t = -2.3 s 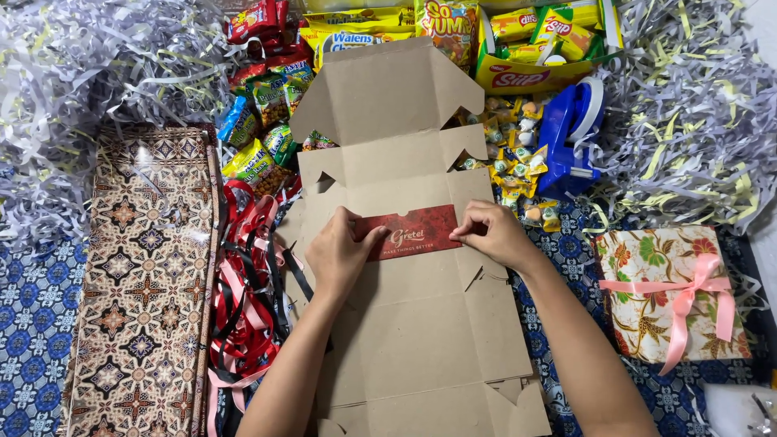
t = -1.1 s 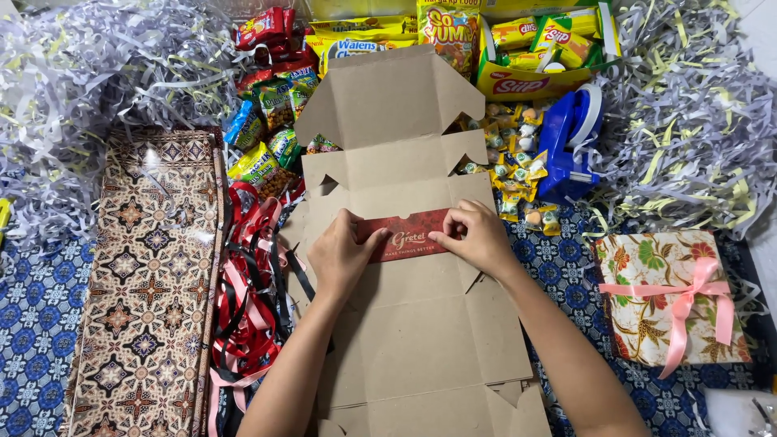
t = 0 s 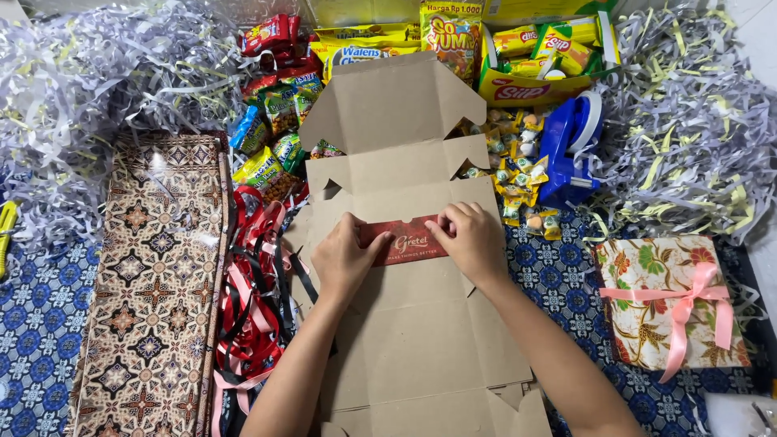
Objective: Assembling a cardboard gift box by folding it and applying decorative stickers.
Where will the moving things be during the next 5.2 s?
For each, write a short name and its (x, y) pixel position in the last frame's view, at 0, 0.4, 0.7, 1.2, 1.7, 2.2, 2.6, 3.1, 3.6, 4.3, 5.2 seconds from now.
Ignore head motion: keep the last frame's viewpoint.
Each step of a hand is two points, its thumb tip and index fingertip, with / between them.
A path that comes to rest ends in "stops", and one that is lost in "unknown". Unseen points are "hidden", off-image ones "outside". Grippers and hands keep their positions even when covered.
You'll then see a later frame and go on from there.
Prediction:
left hand: (389, 236)/(361, 228) (387, 236)/(358, 228) (386, 234)/(358, 228) (386, 237)/(358, 229) (388, 237)/(360, 231) (384, 235)/(358, 230) (386, 234)/(357, 228) (369, 226)/(358, 228) (360, 230)/(361, 226) (367, 242)/(364, 239) (368, 266)/(366, 237)
right hand: (431, 225)/(445, 230) (425, 234)/(434, 236) (422, 242)/(431, 243) (423, 249)/(433, 248) (421, 258)/(432, 250) (412, 249)/(431, 246) (408, 263)/(430, 249) (405, 266)/(422, 248) (404, 268)/(423, 249) (407, 265)/(424, 248) (408, 262)/(425, 245)

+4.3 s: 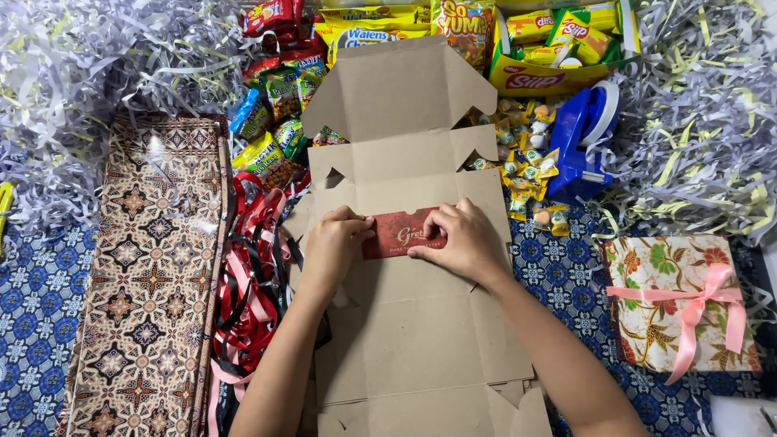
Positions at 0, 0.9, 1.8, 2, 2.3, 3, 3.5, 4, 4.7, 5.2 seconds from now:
left hand: (374, 231)/(371, 227) (374, 255)/(372, 226) (434, 315)/(421, 275) (456, 305)/(447, 240) (452, 290)/(455, 242) (455, 296)/(435, 248) (451, 294)/(440, 240) stops
right hand: (413, 255)/(432, 239) (415, 253)/(433, 236) (454, 263)/(445, 265) (442, 300)/(447, 278) (481, 221)/(503, 187) (439, 239)/(430, 210) (454, 194)/(453, 171) (455, 191)/(453, 184) (452, 217)/(452, 179) (450, 231)/(453, 186)

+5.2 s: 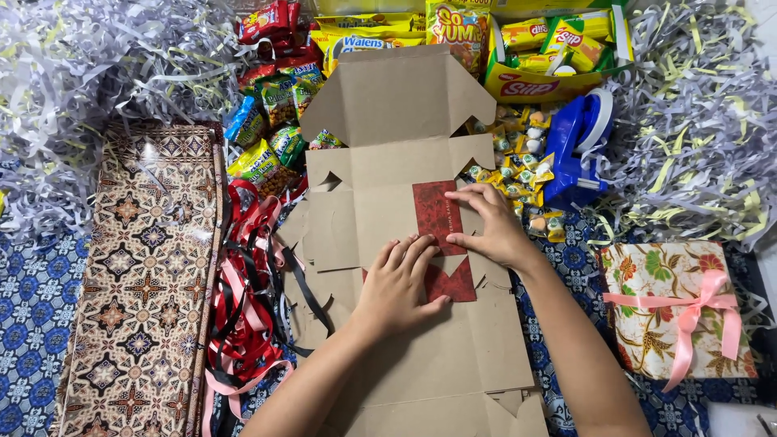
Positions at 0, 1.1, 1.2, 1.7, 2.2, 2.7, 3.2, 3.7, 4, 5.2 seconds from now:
left hand: (446, 304)/(434, 248) (448, 302)/(446, 245) (448, 301)/(446, 244) (448, 302)/(444, 242) (448, 301)/(444, 241) (443, 301)/(442, 243) (341, 231)/(308, 208) (373, 229)/(377, 216) (388, 247)/(396, 236) (367, 205)/(365, 205)
right hand: (446, 241)/(447, 196) (455, 204)/(457, 187) (454, 205)/(458, 189) (453, 217)/(452, 190) (452, 232)/(451, 197) (450, 252)/(448, 200) (447, 256)/(446, 201) (448, 251)/(444, 201) (442, 234)/(443, 197) (420, 239)/(403, 230)

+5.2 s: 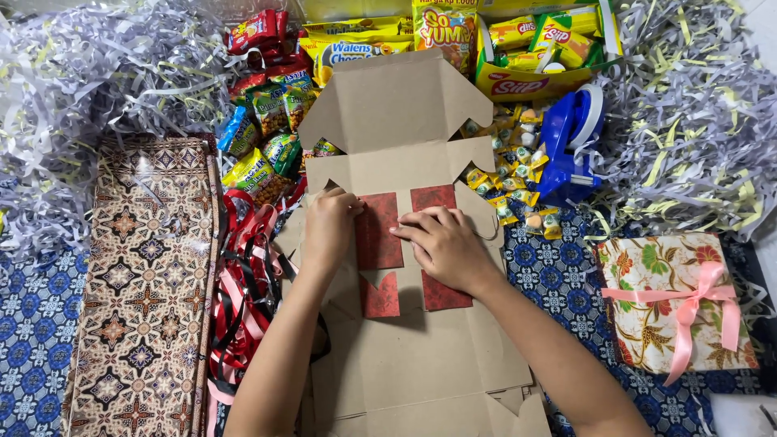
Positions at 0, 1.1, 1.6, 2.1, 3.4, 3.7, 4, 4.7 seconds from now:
brown cardboard gift box blank with red printed outside: (399, 181) (401, 183) (400, 182) (400, 183) (401, 177) (421, 176) (433, 191) (412, 199)
left hand: (361, 209)/(360, 210) (366, 231)/(365, 206) (364, 247)/(363, 209) (363, 256)/(360, 212) (383, 220)/(363, 184) (368, 212)/(368, 170) (366, 192)/(395, 162) (432, 239)/(430, 206)
right hand: (415, 242)/(399, 233) (418, 244)/(401, 233) (417, 244)/(401, 235) (417, 245)/(401, 237) (448, 198)/(459, 164) (453, 211)/(487, 177) (439, 278)/(464, 241) (452, 248)/(442, 238)

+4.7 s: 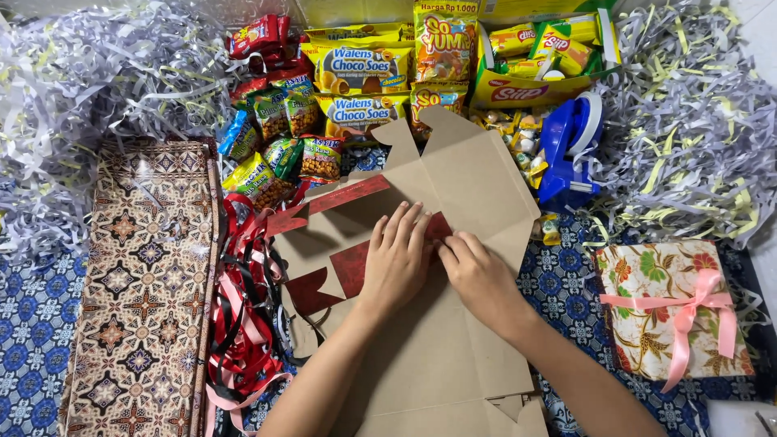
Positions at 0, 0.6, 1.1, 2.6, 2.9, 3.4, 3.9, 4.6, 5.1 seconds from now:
left hand: (431, 246)/(429, 213) (425, 250)/(424, 212) (426, 245)/(425, 213) (437, 256)/(424, 213) (437, 258)/(423, 213) (438, 256)/(424, 212) (435, 253)/(426, 213) (437, 253)/(415, 205) (438, 255)/(404, 206)
right hand: (450, 255)/(440, 245) (434, 255)/(433, 243) (434, 259)/(437, 243) (434, 252)/(436, 234) (439, 249)/(440, 229) (442, 244)/(444, 227) (431, 223)/(432, 217) (433, 175)/(410, 167) (413, 190)/(396, 175)

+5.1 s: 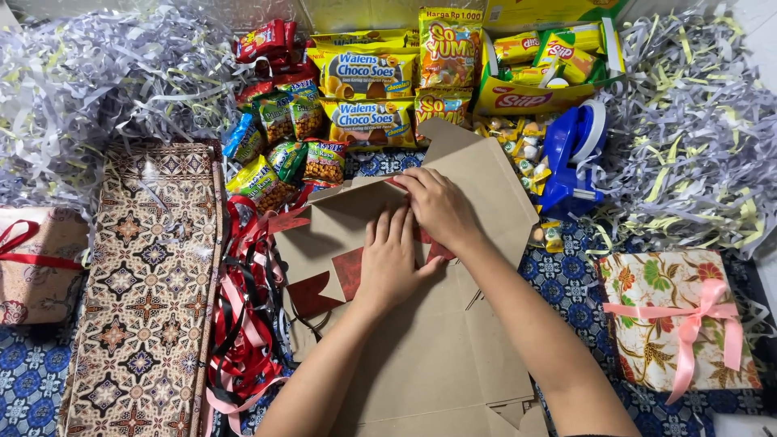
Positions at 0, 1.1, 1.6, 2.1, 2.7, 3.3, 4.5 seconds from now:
left hand: (442, 261)/(408, 211) (439, 261)/(407, 208) (441, 258)/(407, 208) (444, 258)/(410, 209) (445, 259)/(409, 209) (439, 261)/(409, 211) (401, 246)/(414, 258)
right hand: (417, 195)/(401, 180) (412, 192)/(400, 181) (422, 194)/(412, 178) (422, 198)/(402, 179) (412, 202)/(397, 187) (417, 193)/(406, 179) (484, 211)/(494, 198)

